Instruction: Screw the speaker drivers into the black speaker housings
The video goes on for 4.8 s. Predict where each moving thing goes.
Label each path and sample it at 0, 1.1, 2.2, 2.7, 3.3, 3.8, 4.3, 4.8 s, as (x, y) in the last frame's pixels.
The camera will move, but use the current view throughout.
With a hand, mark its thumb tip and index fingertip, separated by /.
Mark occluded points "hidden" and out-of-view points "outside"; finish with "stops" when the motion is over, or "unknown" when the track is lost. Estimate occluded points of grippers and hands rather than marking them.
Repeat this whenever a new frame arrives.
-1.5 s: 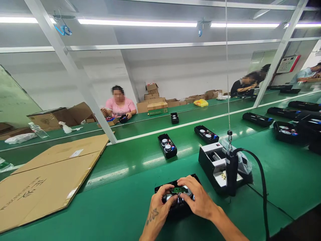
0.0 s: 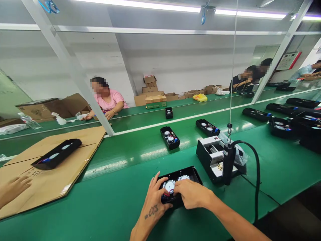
black speaker housing with two drivers: (180, 187) (176, 180) (176, 180) (177, 182) (178, 180) (180, 192) (181, 185) (182, 187)
black corded electric screwdriver: (229, 163) (229, 163) (229, 163) (229, 163) (229, 157) (254, 165) (238, 159) (203, 178)
left hand: (168, 207)/(170, 198) (170, 190)/(167, 180) (169, 187)/(165, 179) (170, 193)/(166, 184) (170, 189)/(165, 183) (169, 200)/(173, 203) (174, 197)/(175, 199) (177, 198)/(179, 199)
right hand: (183, 198)/(177, 200) (176, 189)/(170, 185) (171, 190)/(169, 181) (175, 194)/(171, 187) (221, 158)/(227, 153) (236, 159)/(240, 156) (221, 160)/(224, 155) (183, 183)/(186, 175)

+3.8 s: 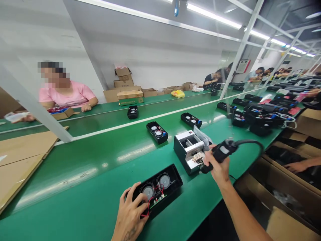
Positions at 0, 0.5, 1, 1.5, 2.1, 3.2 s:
black speaker housing with two drivers: (156, 193) (158, 185) (159, 186) (157, 186) (156, 185) (155, 184)
black corded electric screwdriver: (219, 154) (207, 151) (174, 177) (163, 178) (164, 179) (213, 143)
left hand: (145, 205)/(149, 207) (150, 200)/(152, 201) (153, 200)/(156, 200) (152, 199)/(155, 200) (154, 199)/(156, 198) (158, 195)/(159, 185)
right hand: (206, 151)/(209, 147) (193, 154)/(195, 149) (153, 187)/(157, 178) (145, 188)/(150, 181) (144, 190)/(149, 184) (199, 142)/(204, 144)

